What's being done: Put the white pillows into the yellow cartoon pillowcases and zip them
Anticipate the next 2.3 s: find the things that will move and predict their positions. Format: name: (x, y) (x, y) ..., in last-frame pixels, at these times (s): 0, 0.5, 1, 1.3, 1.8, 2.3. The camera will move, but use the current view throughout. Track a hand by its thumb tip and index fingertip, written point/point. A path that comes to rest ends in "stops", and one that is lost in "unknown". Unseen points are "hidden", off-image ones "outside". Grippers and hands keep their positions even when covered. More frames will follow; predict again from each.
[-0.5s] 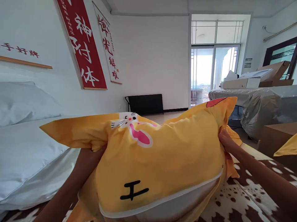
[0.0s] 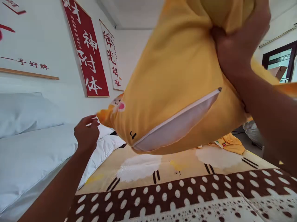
white pillow in yellow cartoon pillowcase: (183, 89) (162, 135) (156, 138) (152, 143) (155, 143) (153, 125)
left hand: (96, 121)/(94, 118) (134, 117)/(141, 88) (121, 104)/(114, 109) (109, 111)/(111, 96) (102, 123)/(106, 119) (111, 91)/(99, 97)
right hand: (212, 41)/(209, 37) (144, 111)/(138, 106) (168, 118)/(155, 105) (186, 108)/(177, 101) (192, 110)/(189, 110) (193, 71)/(192, 80)

